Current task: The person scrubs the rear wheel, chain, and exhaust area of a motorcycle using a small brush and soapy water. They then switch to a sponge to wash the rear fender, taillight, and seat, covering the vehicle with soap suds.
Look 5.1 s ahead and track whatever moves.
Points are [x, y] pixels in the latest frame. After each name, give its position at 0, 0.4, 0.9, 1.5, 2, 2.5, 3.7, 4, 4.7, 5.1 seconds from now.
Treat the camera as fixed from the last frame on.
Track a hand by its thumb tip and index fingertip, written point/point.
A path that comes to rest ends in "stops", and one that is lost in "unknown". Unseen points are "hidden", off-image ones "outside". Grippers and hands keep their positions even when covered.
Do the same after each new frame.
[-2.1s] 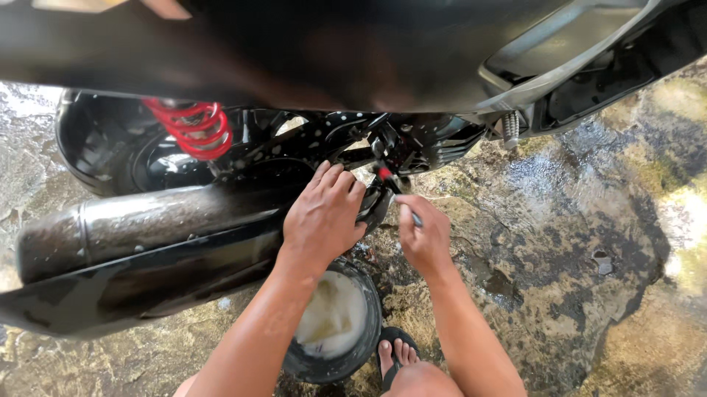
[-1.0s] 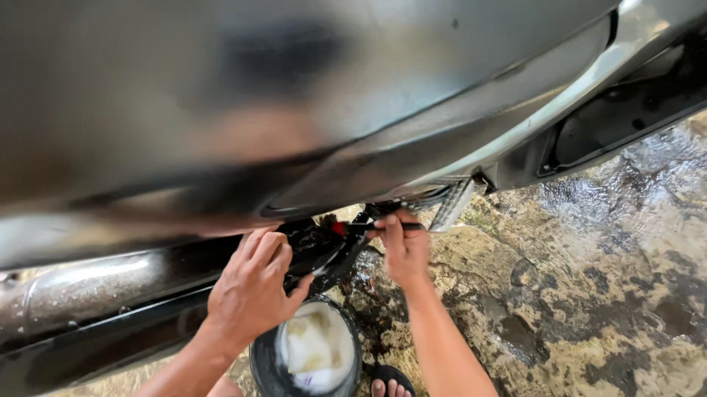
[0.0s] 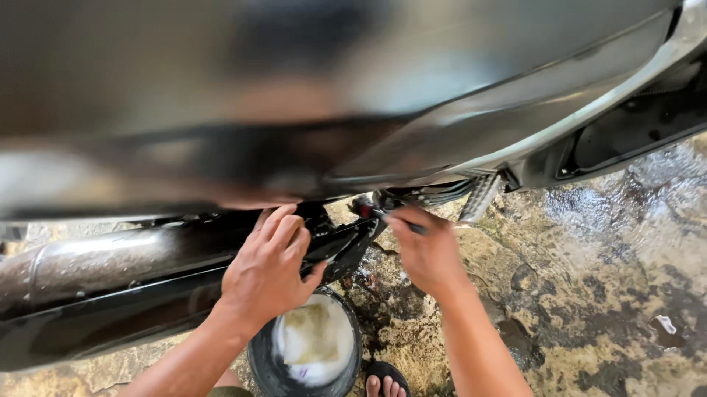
small black brush with red collar: [389, 218] [341, 204] [380, 198] [357, 201] [361, 211] [374, 210] [307, 203] [327, 188] [302, 341] [306, 329]
left hand: [320, 269]/[302, 250] [320, 273]/[301, 246] [321, 275]/[304, 244] [321, 275]/[305, 245] [325, 274]/[305, 244] [323, 275]/[304, 246] [301, 291]/[290, 250] [271, 311]/[235, 269] [272, 302]/[240, 264] [274, 301]/[243, 261]
right hand: [391, 224]/[385, 226] [332, 212]/[343, 221] [359, 210]/[360, 227] [345, 209]/[358, 221] [343, 220]/[354, 231] [359, 216]/[356, 225] [321, 214]/[315, 221] [335, 209]/[325, 213] [299, 356]/[305, 358] [304, 338]/[313, 339]

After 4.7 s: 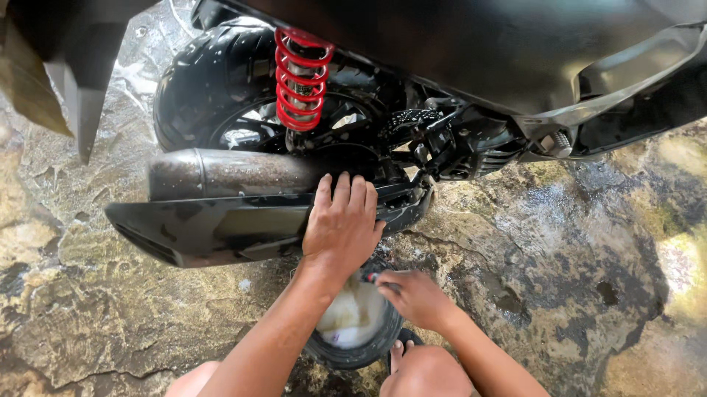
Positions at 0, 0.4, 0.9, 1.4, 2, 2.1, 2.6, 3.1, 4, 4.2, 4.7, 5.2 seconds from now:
small black brush with red collar: [379, 281] [352, 289] [440, 246] [430, 104] [512, 155] [488, 172] [497, 149] [511, 192] hidden hidden [331, 280] [331, 280]
yellow sponge: [344, 310] [344, 310] [344, 310] [344, 310] [344, 310] [344, 310] [344, 310] [344, 310] [335, 316] [339, 307] [339, 300] [368, 288]
left hand: [382, 230]/[368, 189] [385, 229]/[369, 188] [383, 228]/[367, 189] [370, 211]/[364, 189] [368, 209]/[367, 190] [370, 211]/[364, 191] [382, 229]/[369, 188] [384, 226]/[371, 188] [378, 232]/[367, 194] [377, 232]/[366, 193] [357, 227]/[340, 191] [222, 239]/[210, 185]
right hand: [380, 292]/[380, 297] [351, 296]/[358, 299] [444, 252]/[432, 250] [431, 111]/[432, 111] [507, 158]/[502, 151] [485, 176]/[477, 171] [492, 159]/[482, 152] [510, 197]/[495, 198] [336, 312]/[330, 290] [346, 312]/[348, 304] [358, 308]/[344, 291] [356, 288]/[359, 273]

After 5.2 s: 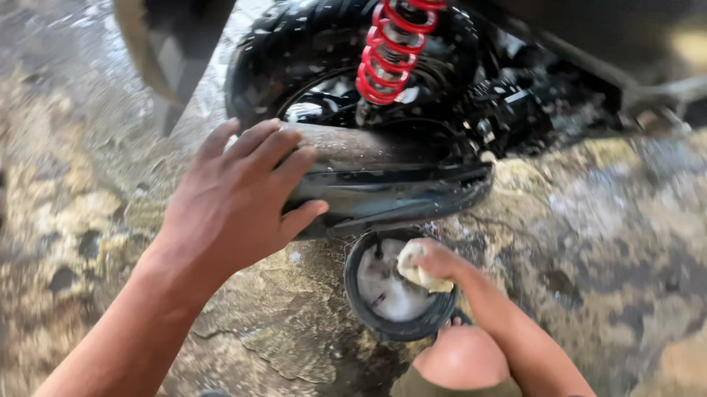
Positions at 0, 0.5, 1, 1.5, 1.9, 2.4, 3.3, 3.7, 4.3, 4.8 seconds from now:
yellow sponge: [421, 266] [430, 267] [425, 289] [389, 169] [426, 165] [365, 172] [424, 190] [484, 192] [469, 206] [393, 143]
left hand: [325, 216]/[312, 161] [314, 215]/[296, 180] [309, 208]/[298, 173] [305, 189]/[304, 171] [286, 182]/[296, 169] [275, 152]/[303, 122] [280, 188]/[291, 176] [298, 202]/[317, 173] [311, 201]/[337, 167] [276, 186]/[311, 134]
right hand: [411, 265]/[411, 250] [428, 264]/[443, 247] [440, 289]/[437, 280] [392, 201]/[390, 162] [395, 188]/[410, 159] [328, 209]/[341, 163] [392, 213]/[401, 184] [462, 197]/[470, 187] [442, 220]/[452, 206] [389, 179]/[385, 145]

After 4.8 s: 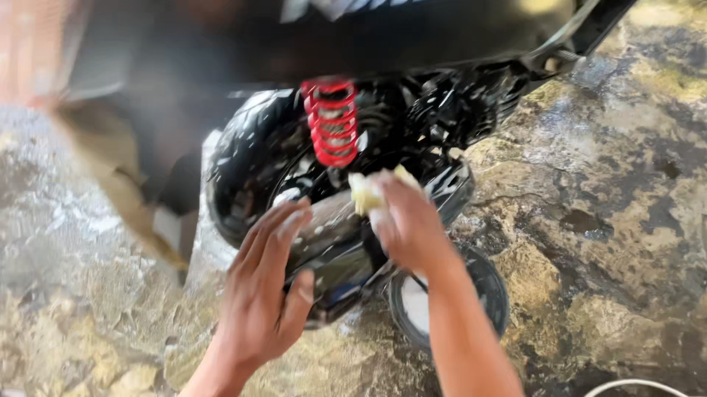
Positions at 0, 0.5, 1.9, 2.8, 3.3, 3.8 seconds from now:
yellow sponge: [376, 190] [353, 194] [231, 253] [243, 248] [255, 255] [256, 258]
left hand: [311, 279]/[313, 221] [200, 364]/[206, 309] [254, 254]/[249, 262] [216, 235]/[201, 226] [188, 239]/[160, 245] [197, 241]/[202, 240]
right hand: [388, 219]/[369, 193] [368, 211]/[354, 195] [241, 267]/[241, 247] [234, 263]/[253, 240] [255, 260]/[264, 243] [260, 266]/[288, 240]

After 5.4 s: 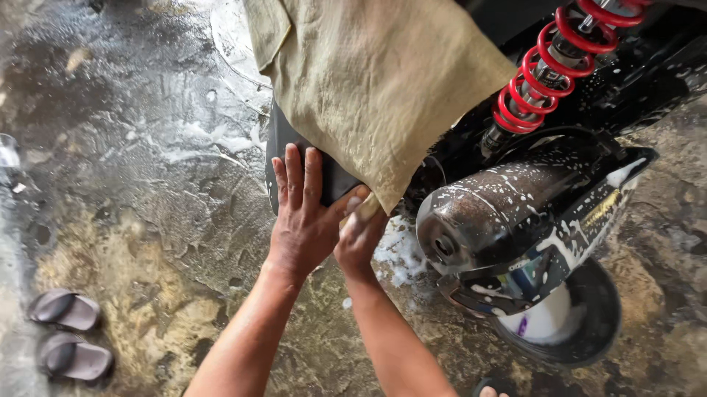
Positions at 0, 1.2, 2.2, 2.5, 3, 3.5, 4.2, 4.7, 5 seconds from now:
yellow sponge: [363, 212] [358, 211] [370, 203] [364, 211] hidden hidden [368, 206] [372, 205] [376, 200]
left hand: [347, 202]/[374, 193] [323, 219]/[357, 197] [320, 217]/[356, 198] [328, 217]/[355, 200] [318, 221]/[355, 198] [318, 231]/[352, 201] [314, 221]/[350, 204] stops
right hand: [355, 221]/[379, 206] [362, 226]/[388, 207] [364, 178]/[379, 157] [375, 219]/[390, 203] [402, 158]/[436, 141] [332, 172]/[374, 154] [362, 196]/[372, 167] [360, 205]/[394, 186] [388, 181]/[386, 160]

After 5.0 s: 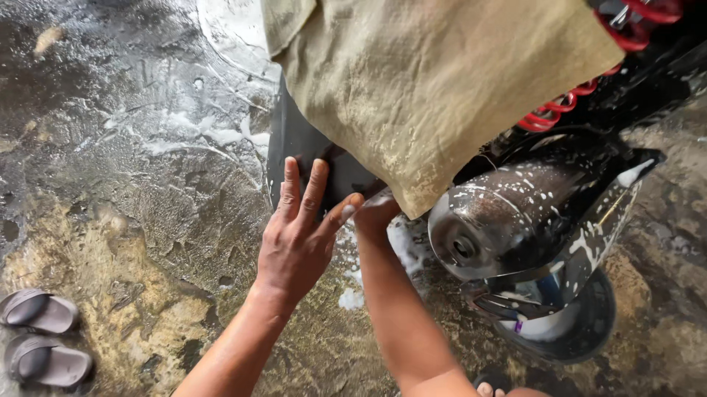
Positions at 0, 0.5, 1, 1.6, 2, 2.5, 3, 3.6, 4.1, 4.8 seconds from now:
yellow sponge: [377, 200] [361, 218] [361, 206] [359, 217] [363, 218] [368, 220] [365, 202] [371, 209] [366, 226] [396, 202]
left hand: [319, 222]/[361, 204] [327, 223]/[360, 204] [318, 232]/[362, 208] [322, 229]/[357, 209] [329, 220]/[360, 206] [315, 227]/[359, 202] [323, 226]/[358, 200] [328, 223]/[356, 201] [307, 215]/[353, 203] [294, 243]/[333, 221]
right hand: [390, 181]/[387, 159] [356, 220]/[388, 202] [361, 216]/[385, 192] [349, 214]/[389, 202] [360, 190]/[397, 177] [383, 218]/[394, 202] [361, 192]/[388, 177] [360, 199]/[398, 187] [380, 232]/[387, 209] [411, 211]/[405, 184]

